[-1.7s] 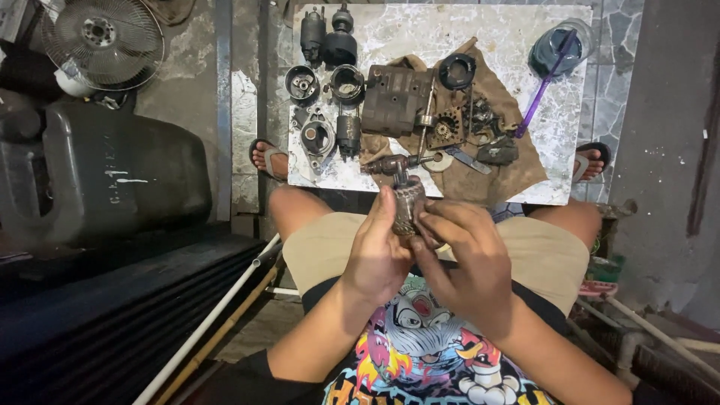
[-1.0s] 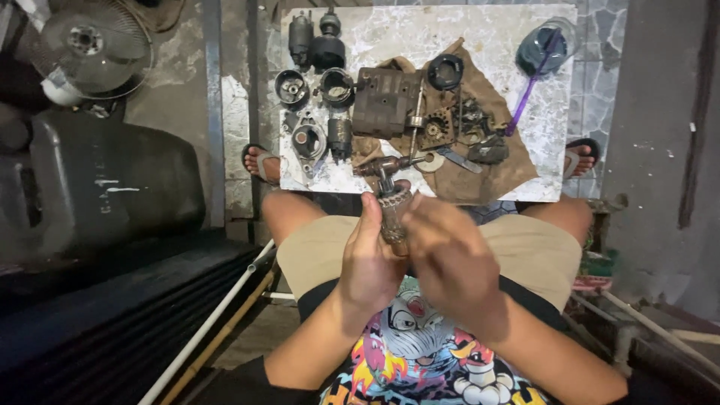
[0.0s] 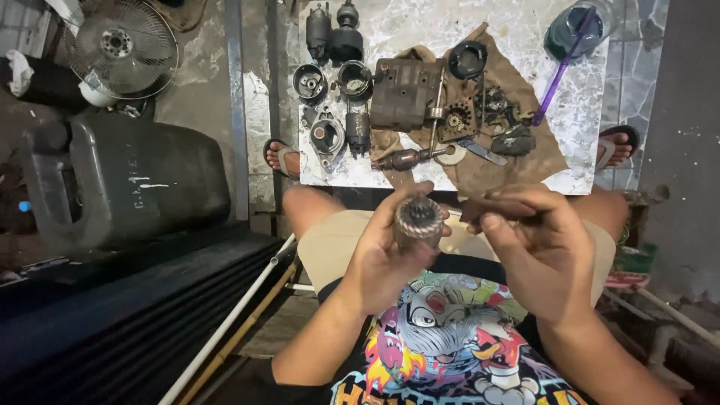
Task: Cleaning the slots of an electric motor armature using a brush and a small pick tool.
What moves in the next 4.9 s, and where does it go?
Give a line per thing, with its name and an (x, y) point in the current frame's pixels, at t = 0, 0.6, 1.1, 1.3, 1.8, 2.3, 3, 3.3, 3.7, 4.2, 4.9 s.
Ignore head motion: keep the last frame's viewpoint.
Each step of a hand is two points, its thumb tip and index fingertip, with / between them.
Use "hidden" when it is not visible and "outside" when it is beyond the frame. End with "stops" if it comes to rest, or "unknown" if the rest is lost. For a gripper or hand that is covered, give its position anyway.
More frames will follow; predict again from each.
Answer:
motor armature: (419, 222) (412, 217) (419, 227) (426, 229) (425, 227) (406, 214) (410, 220) (419, 219) (418, 220) (432, 231) (424, 224)
reddish-brown sandpaper piece: (493, 210) (496, 212) (469, 219) (471, 219) (468, 216) (450, 214) (475, 222) (455, 217) (458, 206) (446, 217) hidden
left hand: (430, 252)/(424, 186) (400, 207)/(431, 185) (397, 199)/(437, 213) (408, 210)/(435, 193) (406, 209)/(427, 185) (409, 208)/(414, 179) (389, 200)/(411, 172) (401, 203)/(420, 181) (397, 197)/(416, 194) (416, 204)/(429, 206) (403, 193)/(423, 196)
right hand: (491, 226)/(505, 199) (486, 229)/(510, 192) (461, 233)/(464, 199) (451, 235)/(461, 201) (455, 226)/(462, 197) (461, 235)/(464, 219) (494, 219)/(493, 201) (452, 237)/(469, 173) (463, 220)/(449, 193) (435, 222)/(451, 215) (422, 239)/(440, 239)

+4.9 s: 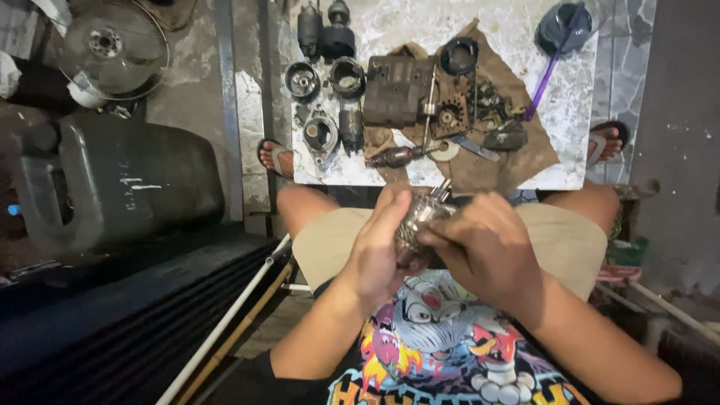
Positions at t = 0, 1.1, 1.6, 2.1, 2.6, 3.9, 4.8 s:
motor armature: (421, 220) (414, 212) (411, 207) (410, 209) (412, 213) (419, 212) (373, 203)
reddish-brown sandpaper piece: hidden (486, 214) (458, 211) (455, 212) (460, 212) (476, 211) (467, 212)
left hand: (399, 190)/(419, 193) (414, 235)/(415, 178) (421, 231)/(405, 176) (430, 227)/(407, 174) (430, 235)/(412, 182) (398, 197)/(413, 188) (350, 181)/(365, 180)
right hand: (419, 236)/(437, 236) (481, 221)/(490, 194) (440, 200)/(445, 193) (449, 214)/(452, 209) (450, 207)/(457, 207) (454, 214)/(470, 198) (455, 207)/(457, 204)

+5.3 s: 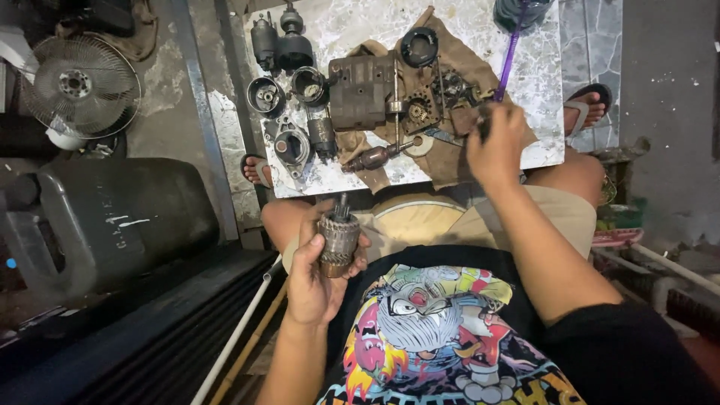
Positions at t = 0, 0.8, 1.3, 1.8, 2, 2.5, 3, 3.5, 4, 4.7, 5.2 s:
motor armature: (339, 239) (346, 234) (360, 235) (367, 231) (366, 232) (371, 241) stops
thin flat metal blade (pick tool): (446, 136) (509, 105) (469, 234) (441, 264) (439, 266) (437, 270) (444, 257) (438, 264) (437, 263) (437, 261) (429, 259)
left hand: (317, 235)/(329, 204) (316, 229)/(351, 202) (332, 224)/(360, 198) (338, 220)/(365, 199) (340, 223)/(361, 191) (342, 235)/(366, 196) (342, 237)/(361, 197) (343, 239)/(363, 197) (343, 237)/(362, 198) (340, 238)/(362, 195) (344, 245)/(366, 197)
right hand: (474, 132)/(485, 112) (517, 106)/(524, 93) (428, 231)/(454, 216) (396, 269)/(411, 251) (393, 263)/(413, 243) (392, 255)/(415, 239) (392, 246)/(414, 230) (391, 252)/(408, 238) (390, 253)/(407, 239) (390, 251)/(404, 237) (389, 248)/(401, 236)

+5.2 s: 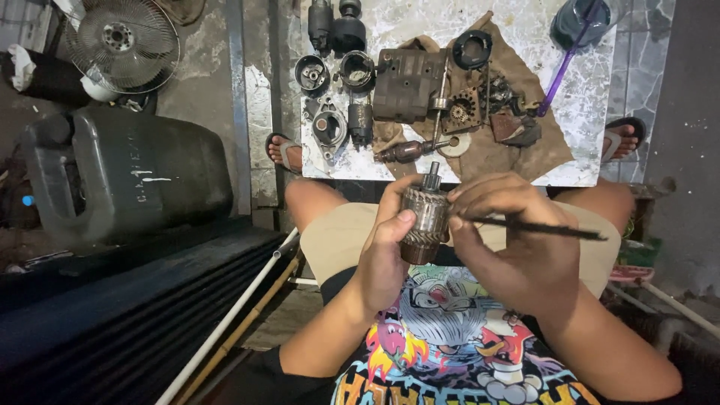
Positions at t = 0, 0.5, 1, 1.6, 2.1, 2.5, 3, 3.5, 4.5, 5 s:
thin flat metal blade (pick tool): (529, 226) (526, 223) (529, 222) (520, 224) (519, 226) (517, 210) (513, 209) (510, 224) stops
left hand: (403, 217)/(425, 176) (404, 214)/(422, 173) (408, 216)/(426, 174) (414, 216)/(422, 173) (413, 214)/(420, 171) (411, 216)/(418, 170) (392, 202)/(417, 174) (392, 203)/(418, 175) (400, 205)/(418, 172) (401, 205)/(417, 169)
right hand: (454, 225)/(475, 211) (451, 223)/(475, 210) (455, 224)/(478, 211) (449, 225)/(468, 211) (448, 227)/(463, 213) (449, 217)/(467, 203) (446, 214)/(466, 198) (441, 226)/(458, 213) (443, 227)/(463, 212) (444, 234)/(459, 219)

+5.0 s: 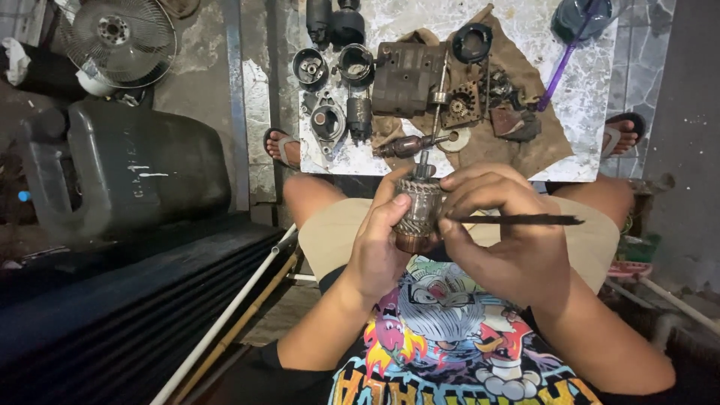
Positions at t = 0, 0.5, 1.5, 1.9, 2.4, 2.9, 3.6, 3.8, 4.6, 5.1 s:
thin flat metal blade (pick tool): (513, 219) (523, 199) (519, 197) (513, 208) (510, 212) (526, 192) (512, 209) (519, 202) (518, 199) (502, 213)
right hand: (444, 229)/(460, 213) (453, 208)/(475, 191) (452, 208)/(470, 192) (447, 220)/(464, 201) (444, 230)/(455, 215) (457, 203)/(481, 186) (448, 227)/(462, 208) (451, 216)/(467, 201) (451, 213)/(467, 195) (442, 236)/(454, 220)

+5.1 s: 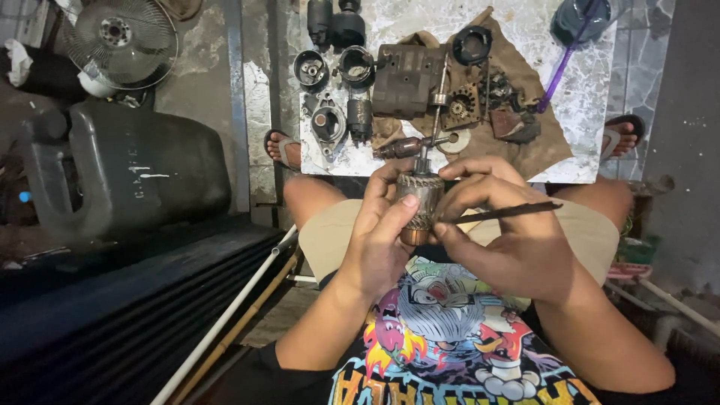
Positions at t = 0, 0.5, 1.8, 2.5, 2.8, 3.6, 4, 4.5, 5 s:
thin flat metal blade (pick tool): (501, 213) (519, 186) (523, 188) (516, 198) (508, 206) (521, 198) (516, 203) (522, 194) (523, 189)
left hand: (412, 203)/(411, 159) (395, 194)/(413, 157) (402, 194)/(414, 164) (405, 195)/(413, 162) (406, 197)/(413, 162) (409, 197)/(412, 163) (407, 197)/(408, 162) (394, 193)/(406, 163) (402, 195)/(408, 160)
right hand: (441, 236)/(453, 219) (453, 204)/(475, 187) (458, 206)/(477, 189) (456, 208)/(474, 191) (457, 210)/(478, 191) (453, 216)/(469, 196) (448, 220)/(465, 198) (455, 209)/(477, 191) (454, 203)/(477, 186)

